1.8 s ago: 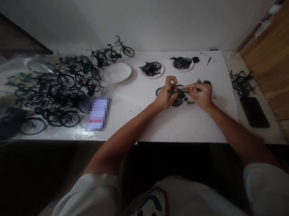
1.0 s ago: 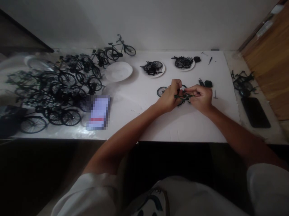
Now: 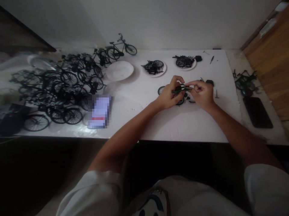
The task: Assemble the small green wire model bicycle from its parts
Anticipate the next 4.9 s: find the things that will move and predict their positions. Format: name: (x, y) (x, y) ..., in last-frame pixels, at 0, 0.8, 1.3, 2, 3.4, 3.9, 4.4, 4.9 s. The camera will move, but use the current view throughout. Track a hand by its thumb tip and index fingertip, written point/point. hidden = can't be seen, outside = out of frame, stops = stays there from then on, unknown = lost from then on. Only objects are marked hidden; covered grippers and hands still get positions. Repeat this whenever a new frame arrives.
green model bicycle frame: (181, 89) (181, 86) (181, 85) (167, 74) (175, 80) (176, 81) (178, 83) (179, 84)
left hand: (184, 93)/(184, 83) (187, 91)/(184, 81) (188, 96)/(183, 80) (178, 78)/(172, 69) (186, 86)/(177, 84) (184, 87)/(180, 83) (187, 92)/(182, 88) (185, 91)/(182, 89)
right hand: (185, 87)/(184, 86) (191, 82)/(191, 80) (191, 81)/(191, 75) (188, 97)/(187, 97) (187, 84)/(186, 85) (187, 86)/(187, 88) (183, 94)/(187, 91) (181, 94)/(187, 94)

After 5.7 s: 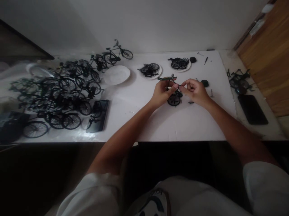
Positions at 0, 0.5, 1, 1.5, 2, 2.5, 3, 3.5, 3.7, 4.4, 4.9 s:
green model bicycle frame: (169, 82) (176, 84) (179, 86) (163, 78) (164, 79) stops
tiny silver crank with black pedal: hidden hidden hidden (189, 91) (186, 90) (185, 87) (180, 86) stops
left hand: (179, 85)/(175, 80) (173, 77)/(173, 85) (176, 83)/(176, 86) (168, 79)/(167, 79) (164, 83)/(167, 82) (162, 82)/(163, 79) (177, 91)/(176, 85) (176, 90)/(176, 90) (177, 88)/(177, 89) (178, 85)/(177, 90) (180, 88)/(177, 88)
right hand: (177, 88)/(182, 88) (184, 80)/(186, 80) (186, 80)/(187, 78) (189, 83)/(191, 84) (186, 94)/(191, 92) (186, 89)/(190, 89) (180, 88)/(183, 89) (180, 90)/(182, 90) (181, 88)/(183, 87) (179, 89)/(180, 87) (180, 88)/(180, 87)

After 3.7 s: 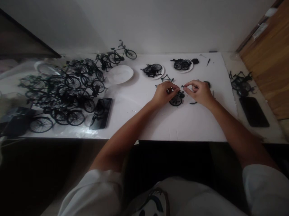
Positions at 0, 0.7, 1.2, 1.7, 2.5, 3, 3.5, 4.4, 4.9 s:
tiny silver crank with black pedal: (182, 87) (181, 89) (181, 89) (181, 88) (176, 83) (178, 86) (178, 88) stops
left hand: (179, 89)/(179, 90) (181, 85)/(179, 90) (182, 88)/(180, 89) (181, 90)/(179, 89) (177, 82)/(176, 80) (180, 87)/(177, 88) (180, 86)/(176, 90) (181, 87)/(180, 87) (181, 88)/(180, 88)
right hand: (183, 88)/(185, 88) (181, 89)/(182, 87) (182, 89)/(182, 88) (182, 99)/(179, 84) (181, 95)/(182, 82) stops

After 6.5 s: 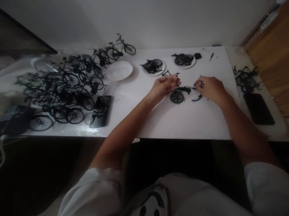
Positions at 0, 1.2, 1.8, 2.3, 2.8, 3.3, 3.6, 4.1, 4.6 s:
dark green miniature fender piece: (185, 89) (184, 90) (186, 90) (187, 90) (187, 90) (190, 86) (190, 88) (191, 87) hidden
right hand: (196, 86)/(195, 84) (181, 95)/(184, 91) (189, 86)/(189, 84) (178, 98)/(175, 91) (185, 94)/(181, 88) (189, 90)/(186, 86) (186, 92)/(184, 90) (185, 88)/(183, 87) (187, 88)/(184, 88)

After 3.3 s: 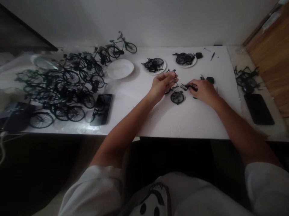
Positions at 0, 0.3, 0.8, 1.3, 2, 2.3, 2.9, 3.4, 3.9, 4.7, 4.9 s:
tiny silver crank with black pedal: (175, 74) (176, 74) (175, 74) (176, 74) (177, 76) (178, 77) (181, 81) stops
tiny black pedal piece: hidden hidden hidden hidden (188, 85) (192, 78) (191, 79) (188, 82) (186, 83) stops
left hand: (176, 72)/(175, 74) (177, 71)/(175, 74) (177, 71)/(175, 73) (178, 72)/(176, 74) (178, 73)/(177, 75) (181, 76)/(179, 78) (184, 80)/(181, 82) (184, 82)/(182, 83) (182, 82)/(181, 82) stops
right hand: (190, 89)/(187, 85) (187, 92)/(185, 89) (186, 88)/(184, 86) (188, 87)/(185, 87) (190, 86)/(188, 87) (190, 80)/(187, 82) (189, 79)/(184, 80) (186, 83)/(186, 83) stops

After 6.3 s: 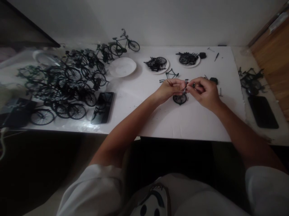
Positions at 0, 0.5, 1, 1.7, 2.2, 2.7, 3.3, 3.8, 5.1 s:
left hand: (188, 85)/(186, 86) (188, 84)/(186, 86) (188, 84)/(186, 86) (188, 87)/(187, 87) (189, 87)/(187, 87) (190, 85)/(189, 86) (188, 85)/(187, 86) (190, 88)/(187, 88) (185, 78)/(186, 80)
right hand: (186, 88)/(188, 86) (186, 88)/(188, 87) (186, 88)/(188, 87) (185, 88)/(188, 87) (186, 88)/(188, 88) (185, 87)/(191, 86) (186, 88)/(189, 87) (185, 90)/(189, 89) (194, 80)/(191, 70)

